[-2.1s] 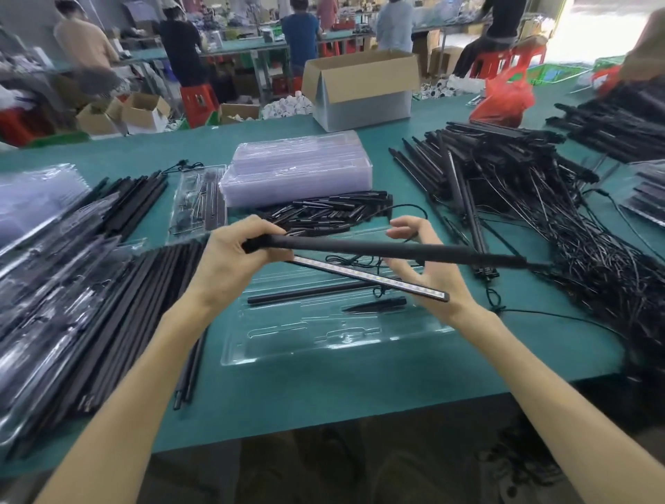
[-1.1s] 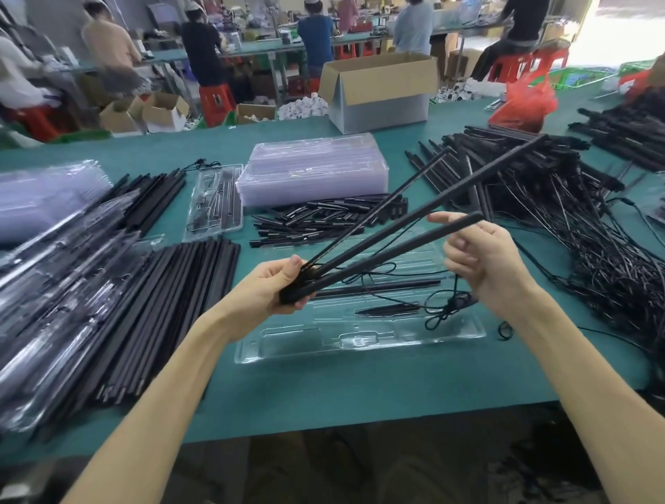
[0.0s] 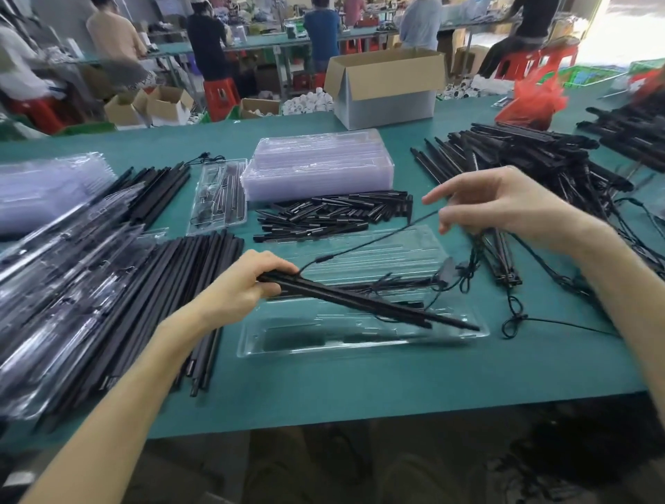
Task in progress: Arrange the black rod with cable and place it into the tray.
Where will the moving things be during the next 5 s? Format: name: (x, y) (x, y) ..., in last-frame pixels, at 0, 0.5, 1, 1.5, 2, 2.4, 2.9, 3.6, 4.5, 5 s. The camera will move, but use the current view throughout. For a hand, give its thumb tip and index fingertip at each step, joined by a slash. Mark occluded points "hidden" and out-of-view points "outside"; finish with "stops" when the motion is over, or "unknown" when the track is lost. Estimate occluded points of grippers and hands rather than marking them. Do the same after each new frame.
black folding LED rod lamp with cable: (364, 301) (360, 294) (353, 307) (345, 277) (350, 304) (356, 305) (353, 304) (352, 305) (356, 309) (357, 308)
left hand: (277, 289)/(297, 272) (273, 284)/(294, 268) (265, 293)/(287, 275) (255, 285)/(272, 264) (278, 312)/(288, 288) (306, 300)/(304, 286) (312, 302)/(305, 292) (324, 289)/(308, 287) (323, 294)/(330, 294) (338, 307)/(341, 292)
right hand: (440, 218)/(427, 204) (457, 259)/(456, 246) (387, 294)/(375, 268) (450, 191)/(453, 189) (422, 260)/(421, 252) (428, 294)/(417, 291) (433, 290)/(426, 290) (418, 286)/(420, 290) (463, 292)/(457, 291) (455, 302)/(445, 300)

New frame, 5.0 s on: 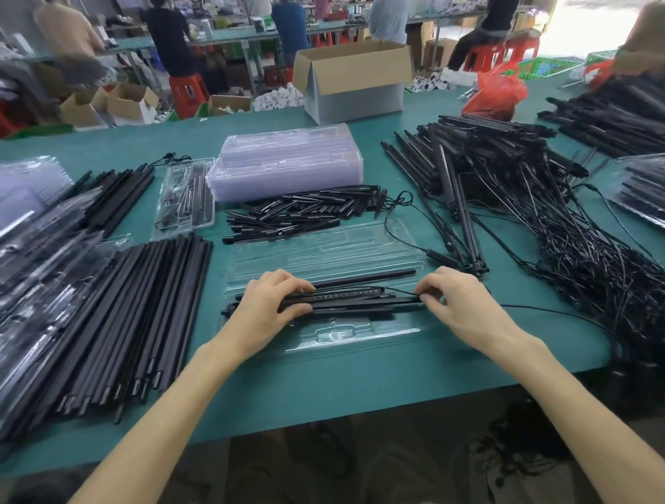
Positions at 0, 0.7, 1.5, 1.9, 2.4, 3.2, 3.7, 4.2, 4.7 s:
left hand: (310, 305)/(312, 290) (313, 298)/(310, 282) (319, 291)/(321, 283) (323, 296)/(322, 285) (318, 294)/(314, 288) (328, 305)/(317, 285) (331, 308)/(322, 292) (322, 311)/(319, 303) (324, 301)/(323, 303)
right hand: (424, 293)/(415, 291) (418, 282)/(410, 272) (418, 282)/(416, 277) (414, 280)/(415, 276) (391, 304)/(397, 275) (417, 280)/(411, 276) (416, 315)/(407, 317) (417, 306)/(409, 307) (408, 304)/(403, 305)

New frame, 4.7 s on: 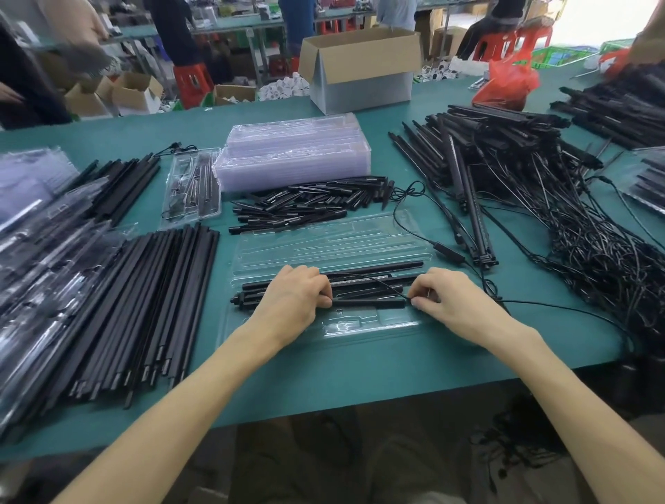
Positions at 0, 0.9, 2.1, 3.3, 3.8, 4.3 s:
left hand: (330, 292)/(329, 294) (324, 278)/(322, 272) (339, 287)/(337, 278) (312, 288)/(316, 286) (314, 294)/(315, 283) (306, 293)/(306, 285)
right hand: (415, 296)/(410, 297) (412, 298)/(412, 301) (419, 303)/(418, 304) (434, 285)/(431, 289) (427, 291)/(425, 294) (420, 300)/(419, 301)

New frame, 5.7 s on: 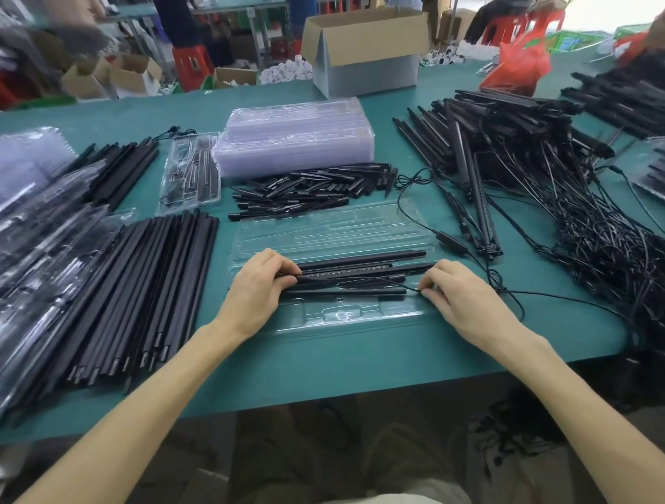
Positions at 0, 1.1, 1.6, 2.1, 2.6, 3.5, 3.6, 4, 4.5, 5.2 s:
left hand: (291, 279)/(295, 274) (254, 280)/(290, 283) (302, 300)/(291, 294) (370, 277)/(358, 275) (371, 275)/(364, 274) (369, 270)/(362, 275) (367, 267)/(360, 274) (364, 263)/(362, 276) (365, 266)/(361, 276) (350, 237)/(334, 275)
right hand: (424, 287)/(423, 287) (418, 284)/(415, 286) (420, 284)/(414, 288) (417, 288)/(409, 294) (456, 236)/(454, 229) (387, 230)/(382, 226) (374, 256)/(373, 247) (408, 202)/(421, 189) (418, 178)/(427, 184) (360, 306)/(365, 315)

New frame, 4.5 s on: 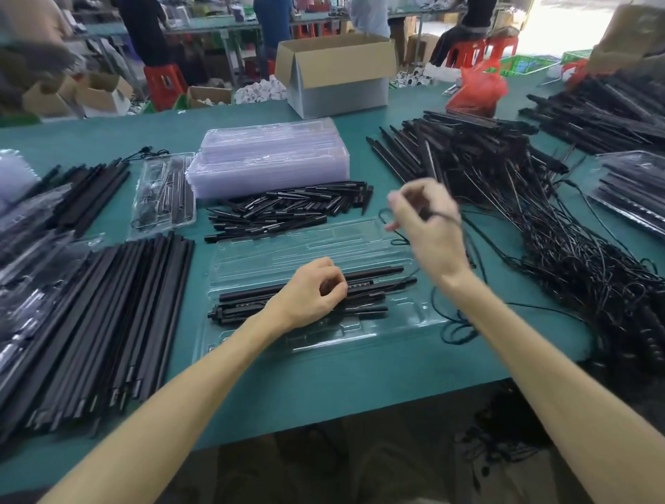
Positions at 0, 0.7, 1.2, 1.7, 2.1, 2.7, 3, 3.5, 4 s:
left hand: (345, 285)/(342, 295) (329, 257)/(314, 296) (342, 306)/(316, 321) (334, 327)/(315, 319) (331, 333)/(324, 322) (326, 337)/(324, 321) (332, 337)/(333, 318) (318, 338)/(315, 325) (331, 335)/(319, 327)
right hand: (392, 199)/(401, 204) (342, 327)/(347, 335) (337, 310)/(336, 292) (345, 318)/(338, 297) (310, 470)/(304, 440) (353, 303)/(352, 303) (349, 305)/(347, 303) (339, 329)/(341, 322) (335, 330)/(344, 326)

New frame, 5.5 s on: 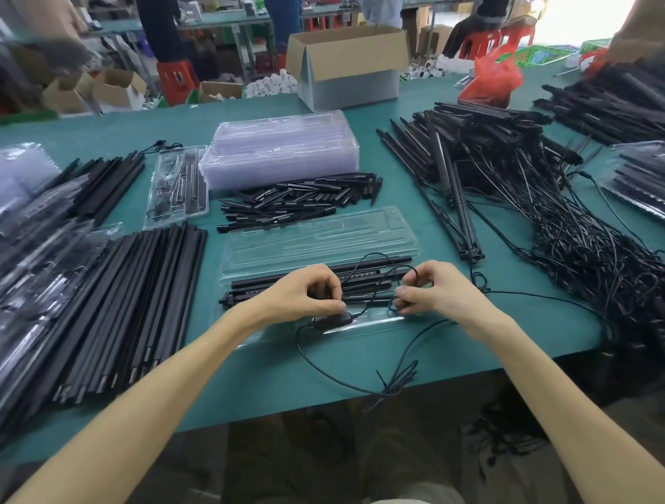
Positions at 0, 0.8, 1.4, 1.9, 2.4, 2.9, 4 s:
left hand: (347, 306)/(337, 301) (369, 273)/(364, 257) (371, 292)/(373, 290) (383, 305)/(373, 293) (376, 294)/(371, 293) (372, 287)/(363, 291) (392, 306)/(368, 291)
right hand: (397, 292)/(406, 287) (394, 306)/(407, 306) (400, 302)/(381, 240) (402, 302)/(408, 300) (408, 302)/(406, 293) (409, 296)/(410, 295) (442, 323)/(413, 296)

